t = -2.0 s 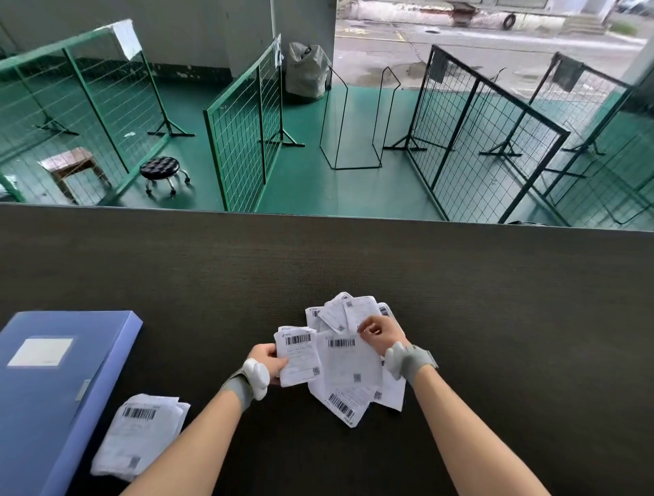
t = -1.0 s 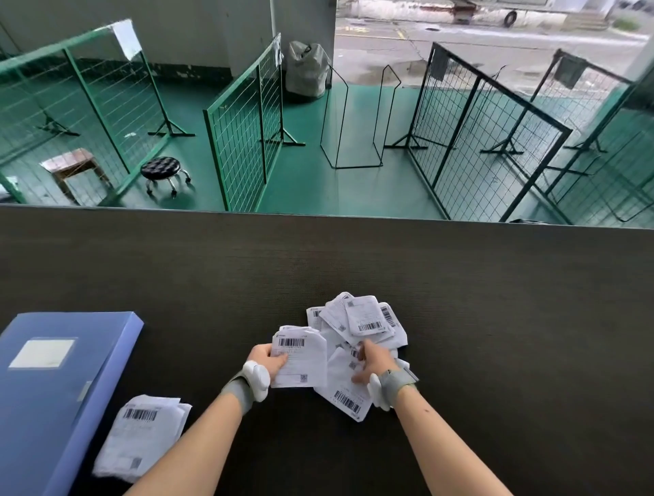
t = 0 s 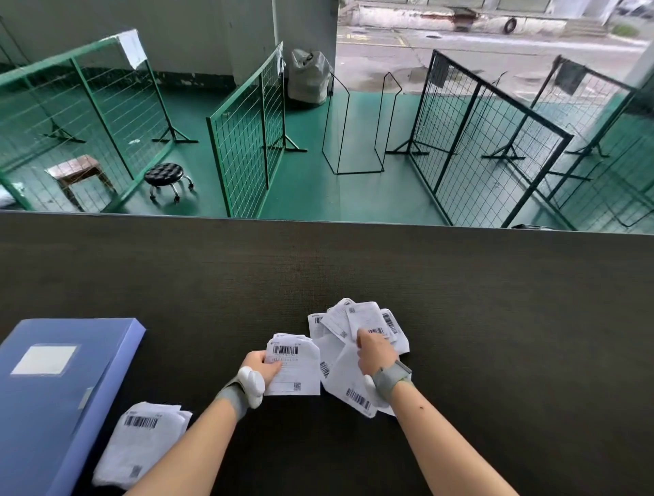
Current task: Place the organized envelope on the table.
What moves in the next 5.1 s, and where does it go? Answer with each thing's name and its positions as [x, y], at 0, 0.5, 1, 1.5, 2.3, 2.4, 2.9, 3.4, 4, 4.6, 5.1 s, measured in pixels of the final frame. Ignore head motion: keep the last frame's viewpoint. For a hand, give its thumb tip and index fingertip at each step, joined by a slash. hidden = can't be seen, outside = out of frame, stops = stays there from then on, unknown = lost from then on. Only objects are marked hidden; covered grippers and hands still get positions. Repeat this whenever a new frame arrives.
stack of white barcode slips: [293, 365] [293, 364] [299, 349] [290, 354] [284, 359] [282, 358] [286, 364] [278, 364] [307, 358] [307, 360] [314, 363]
left hand: [279, 366]/[283, 365] [279, 365]/[284, 364] [290, 352]/[290, 352] [271, 368]/[284, 360] [264, 371]/[278, 369] [263, 372]/[276, 370] [262, 375]/[277, 369] [256, 375]/[267, 373] [287, 363]/[288, 358] [285, 368]/[288, 363] [299, 364]/[303, 353]
right hand: [366, 351]/[360, 346] [363, 336]/[363, 338] [326, 364]/[329, 358] [346, 370]/[340, 346] [336, 367]/[332, 351] [341, 358]/[334, 348] [335, 377]/[337, 360] [350, 322]/[358, 324] [328, 331]/[342, 340] [374, 369]/[380, 371] [325, 341]/[329, 338]

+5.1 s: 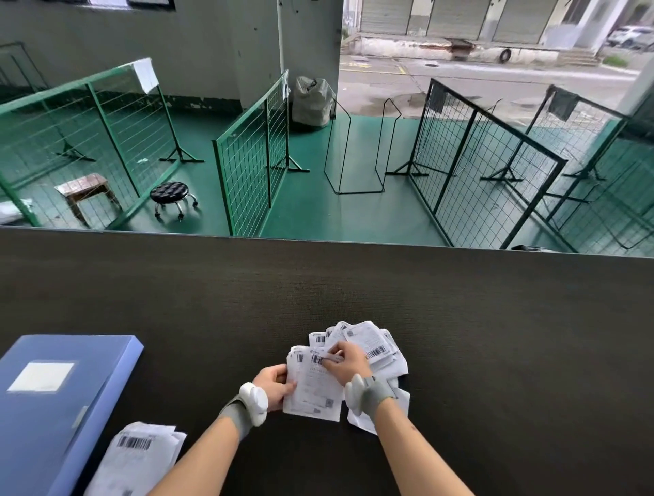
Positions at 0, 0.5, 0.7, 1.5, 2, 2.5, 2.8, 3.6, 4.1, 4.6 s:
stack of white barcode slips: [312, 385] [305, 381] [312, 382] [298, 378] [319, 376] [313, 370] [314, 371] [257, 398] [146, 461] [144, 463]
left hand: [296, 385]/[301, 373] [283, 389]/[288, 378] [292, 388]/[295, 378] [281, 385]/[286, 379] [303, 379]/[306, 370] [291, 380]/[302, 369] [296, 383]/[307, 366] [229, 398]/[232, 392] [111, 456]/[113, 452] [100, 453]/[109, 434]
right hand: [323, 361]/[327, 358] [363, 386]/[387, 374] [390, 395]/[402, 371] [352, 382]/[352, 366] [328, 365]/[331, 357] [327, 380]/[323, 370] [332, 385]/[321, 370] [268, 396]/[260, 387] [156, 460]/[167, 449] [152, 466]/[157, 457]

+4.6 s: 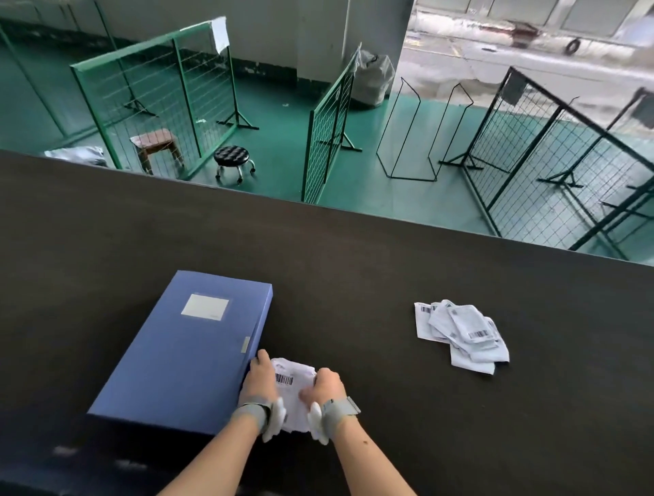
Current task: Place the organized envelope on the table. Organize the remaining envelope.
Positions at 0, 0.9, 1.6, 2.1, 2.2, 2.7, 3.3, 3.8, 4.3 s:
stack of white barcode slips: [292, 391] [288, 370] stops
bunch of white barcode slips: [465, 334] [455, 331] [461, 332] [412, 319] [409, 317] [410, 316] [409, 317] [413, 320] [429, 326]
left hand: [264, 376]/[266, 363] [429, 331]/[431, 326] [470, 310]/[456, 298] [425, 319]/[422, 316] [420, 317]/[421, 313] [418, 316]/[419, 307] [408, 316]/[417, 309] [413, 318]/[416, 312] [434, 318]/[430, 312]
right hand: [308, 393]/[309, 387] [476, 327]/[500, 336] [508, 318]/[494, 314] [462, 335]/[482, 322] [466, 335]/[481, 323] [495, 317]/[491, 314] [468, 331]/[497, 325] [497, 324]/[497, 323] [455, 305]/[449, 305]

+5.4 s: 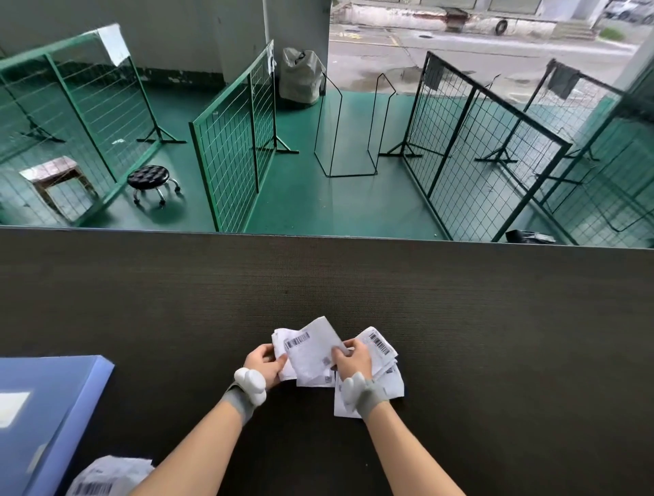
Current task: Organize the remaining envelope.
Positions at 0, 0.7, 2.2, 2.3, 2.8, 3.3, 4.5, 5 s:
bunch of white barcode slips: [302, 354] [298, 362] [306, 364] [304, 363] [300, 361] [308, 356] [311, 364] [284, 367]
left hand: [285, 360]/[279, 354] [280, 372]/[277, 360] [288, 372]/[284, 358] [285, 371]/[280, 357] [282, 370]/[277, 355] [298, 352]/[296, 345] [296, 364]/[293, 354] [264, 371]/[265, 360]
right hand: [335, 351]/[336, 352] [372, 367]/[395, 358] [391, 354]/[395, 351] [386, 346]/[386, 339] [368, 335]/[366, 337] [316, 337]/[317, 341] [342, 342]/[331, 345] [351, 389]/[381, 357]

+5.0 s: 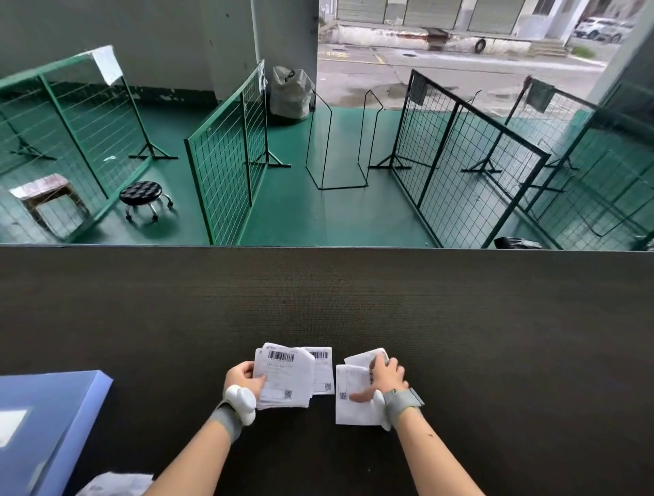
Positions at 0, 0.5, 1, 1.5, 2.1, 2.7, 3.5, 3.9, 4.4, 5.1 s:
bunch of white barcode slips: [284, 375] [283, 380] [293, 380] [285, 383] [284, 388] [284, 387] [265, 384] [261, 380] [283, 369] [292, 368]
white barcode slip: [320, 370] [320, 370] [320, 370] [320, 370] [320, 370] [320, 370] [312, 362] [321, 333] [273, 356] hidden
left hand: [265, 380]/[265, 369] [264, 383]/[265, 374] [277, 383]/[272, 370] [264, 389]/[262, 379] [261, 397]/[265, 385] [268, 392]/[264, 381] [246, 390]/[243, 382] [244, 386]/[238, 378] [269, 377]/[267, 362] [271, 380]/[278, 359]
right hand: [351, 395]/[379, 362] [377, 380]/[376, 369] [331, 364]/[334, 359] [339, 349]/[352, 342] [372, 363]/[371, 361] [298, 360]/[304, 357] [329, 383]/[335, 359] [327, 355]/[325, 345] [291, 382]/[296, 368] [300, 376]/[298, 361]

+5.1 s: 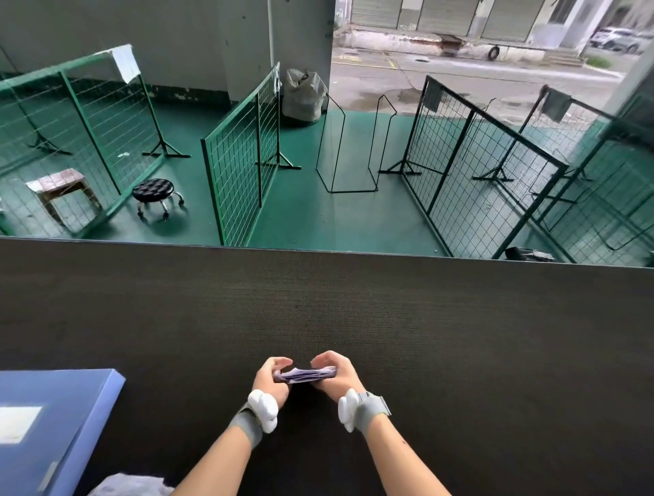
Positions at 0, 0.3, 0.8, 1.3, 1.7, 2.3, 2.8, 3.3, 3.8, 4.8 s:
bunch of white barcode slips: [306, 375] [303, 369] [301, 370] [292, 378] [232, 420] outside outside outside outside outside
left hand: [284, 387]/[292, 366] [283, 387]/[291, 363] [281, 389]/[290, 371] [279, 388]/[284, 365] [207, 432]/[226, 417] outside outside outside outside outside
right hand: [314, 384]/[312, 369] [317, 378]/[316, 361] [314, 380]/[311, 364] [301, 376]/[304, 365] [245, 410]/[256, 398] outside outside outside outside outside

